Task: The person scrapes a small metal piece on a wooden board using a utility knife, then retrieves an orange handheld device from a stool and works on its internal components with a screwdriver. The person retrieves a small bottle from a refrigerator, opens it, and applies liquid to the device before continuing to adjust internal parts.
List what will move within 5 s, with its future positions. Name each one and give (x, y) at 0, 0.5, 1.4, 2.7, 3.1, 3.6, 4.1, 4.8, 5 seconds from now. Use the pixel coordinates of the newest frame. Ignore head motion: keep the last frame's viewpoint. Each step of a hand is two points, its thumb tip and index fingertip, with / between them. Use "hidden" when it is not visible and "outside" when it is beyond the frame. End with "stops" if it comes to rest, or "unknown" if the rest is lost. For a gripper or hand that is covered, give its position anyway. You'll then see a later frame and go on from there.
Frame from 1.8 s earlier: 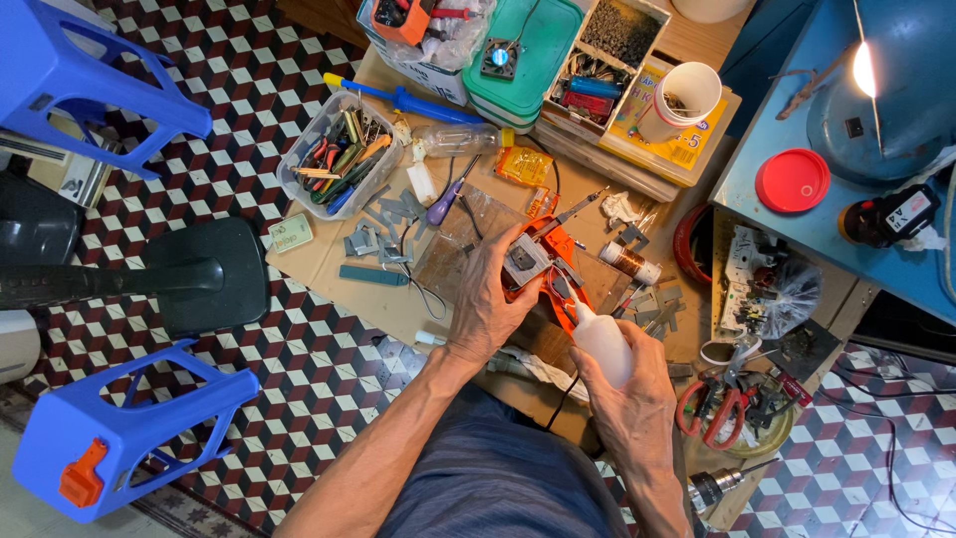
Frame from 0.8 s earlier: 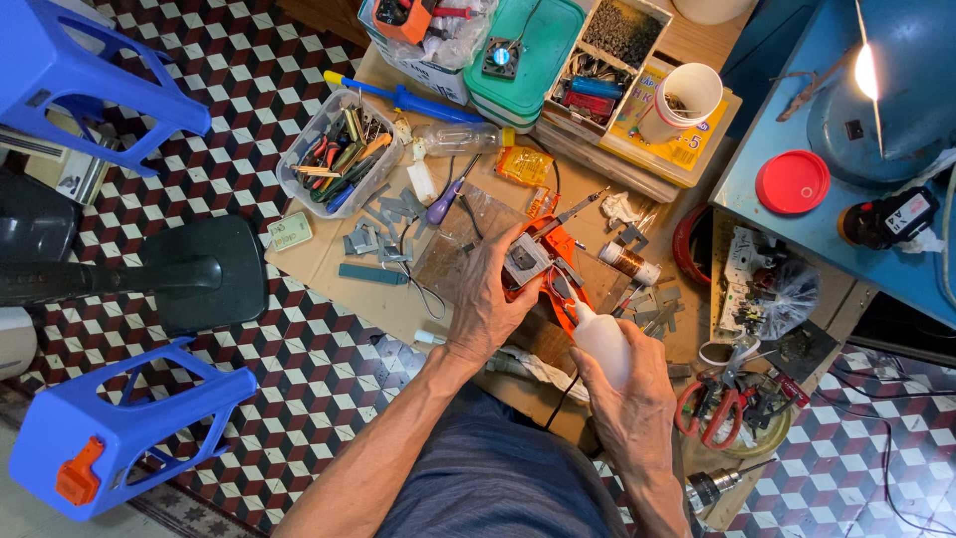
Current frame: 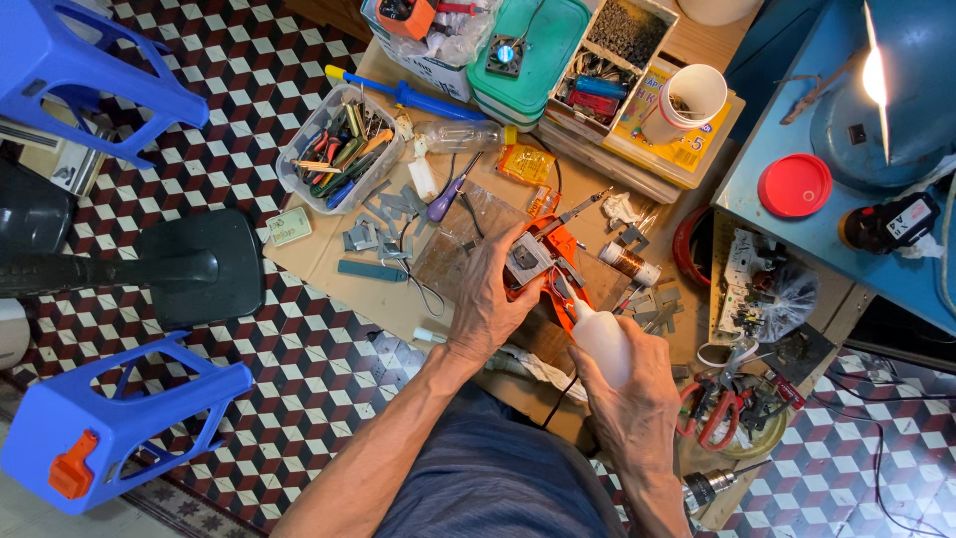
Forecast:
small white squeeze bottle: (602, 342) (601, 341) (619, 351) (668, 381) (750, 370) (635, 295) (616, 290) stops
left hand: (540, 280)/(520, 225) (539, 284)/(518, 224) (540, 284)/(520, 223) (557, 282)/(537, 224) (568, 287)/(546, 225) (571, 284)/(550, 220) (568, 282)/(543, 217) (553, 265)/(518, 212) (527, 263)/(488, 216)
right hand: (577, 353)/(618, 316) (576, 353)/(620, 314) (593, 362)/(628, 334) (657, 401)/(676, 361) (728, 375)/(768, 364) (625, 306)/(648, 276) (686, 398)/(684, 395) (781, 362)/(766, 365) (780, 371)/(765, 371)

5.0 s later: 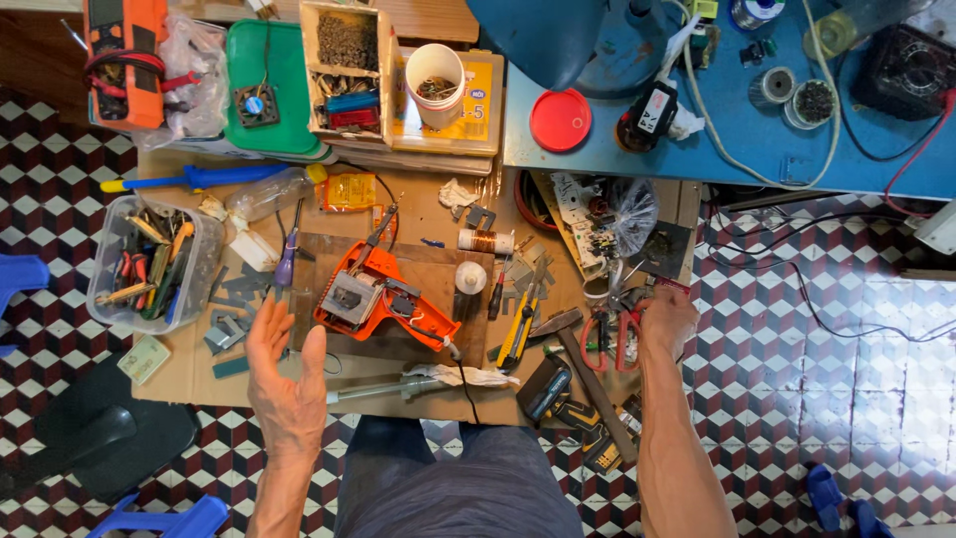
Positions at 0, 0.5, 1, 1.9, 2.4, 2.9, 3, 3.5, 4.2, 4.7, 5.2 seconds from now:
screwdriver with black and red handle: (497, 291) (497, 291) (497, 291) (462, 357) (425, 423) (387, 416) (387, 411) (361, 407) (359, 397) (340, 396) (349, 406)
left hand: (323, 332)/(271, 299) (331, 334)/(282, 306) (325, 335)/(277, 308) (440, 374)/(428, 340) (367, 358)/(387, 359) (318, 332)/(304, 294) (325, 328)/(298, 282) (342, 328)/(323, 273) stops
right hand: (660, 287)/(652, 291) (642, 284)/(632, 286) (550, 282)/(551, 289) (502, 367)/(507, 359) (423, 423)/(425, 377) (368, 391)/(375, 368) (367, 387)/(374, 364) (346, 379)/(353, 356) (343, 375)/(352, 348) (325, 375)/(345, 349) (332, 382)/(348, 356)

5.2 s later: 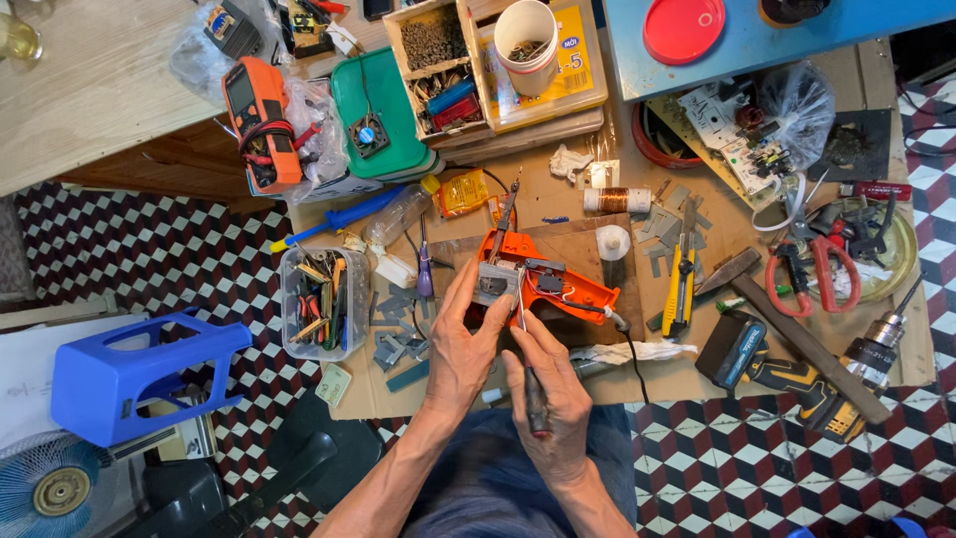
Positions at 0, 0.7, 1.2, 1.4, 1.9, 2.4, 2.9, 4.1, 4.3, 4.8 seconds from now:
orange soldering gun with open casing: (530, 282) (516, 261) (509, 253) (503, 252) (502, 255) (507, 257) (504, 262) (530, 273) (534, 275) (538, 284)
screwdriver with black and red handle: (530, 377) (578, 332) (588, 313) (593, 305) (598, 302) (611, 286) (592, 294) (590, 339) (590, 341) (578, 347)
left hand: (506, 301)/(476, 256) (515, 277)/(475, 243) (517, 278)/(472, 242) (517, 277)/(474, 241) (517, 281)/(477, 242) (516, 280)/(475, 242) (519, 280)/(479, 243) (515, 327)/(514, 260) (509, 323)/(519, 260) (506, 317)/(519, 267)
right hand: (508, 357)/(518, 327) (550, 325)/(539, 301) (562, 316)/(546, 297) (570, 313)/(550, 295) (572, 310)/(555, 297) (580, 297)/(562, 285) (569, 304)/(553, 291) (560, 327)/(554, 308) (558, 328)/(554, 308) (549, 334)/(548, 311)

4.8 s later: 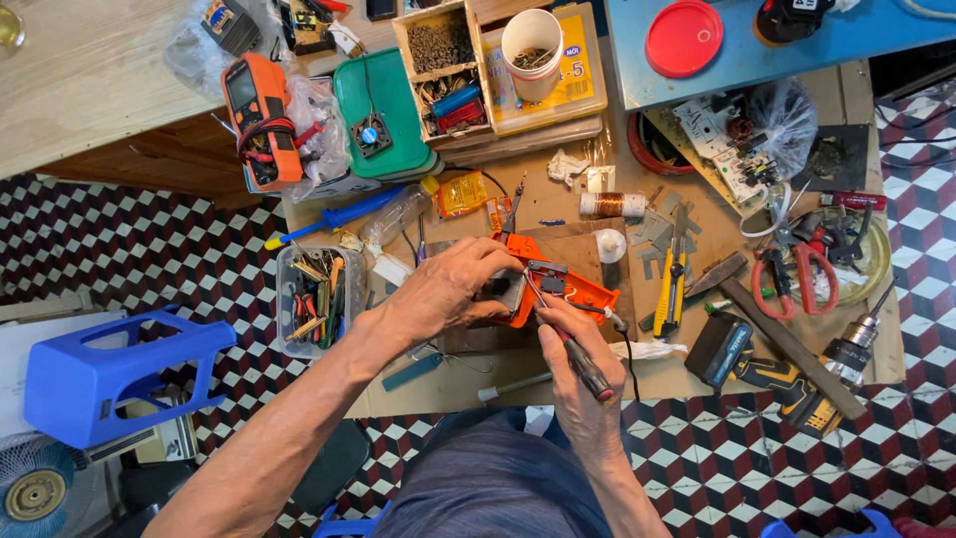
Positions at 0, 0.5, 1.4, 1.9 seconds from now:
screwdriver with black and red handle: (572, 347) (552, 364) (528, 363) (526, 365)
right hand: (544, 332)/(543, 310) (527, 345)/(533, 318) (502, 349)/(517, 319) (495, 351)/(516, 319)

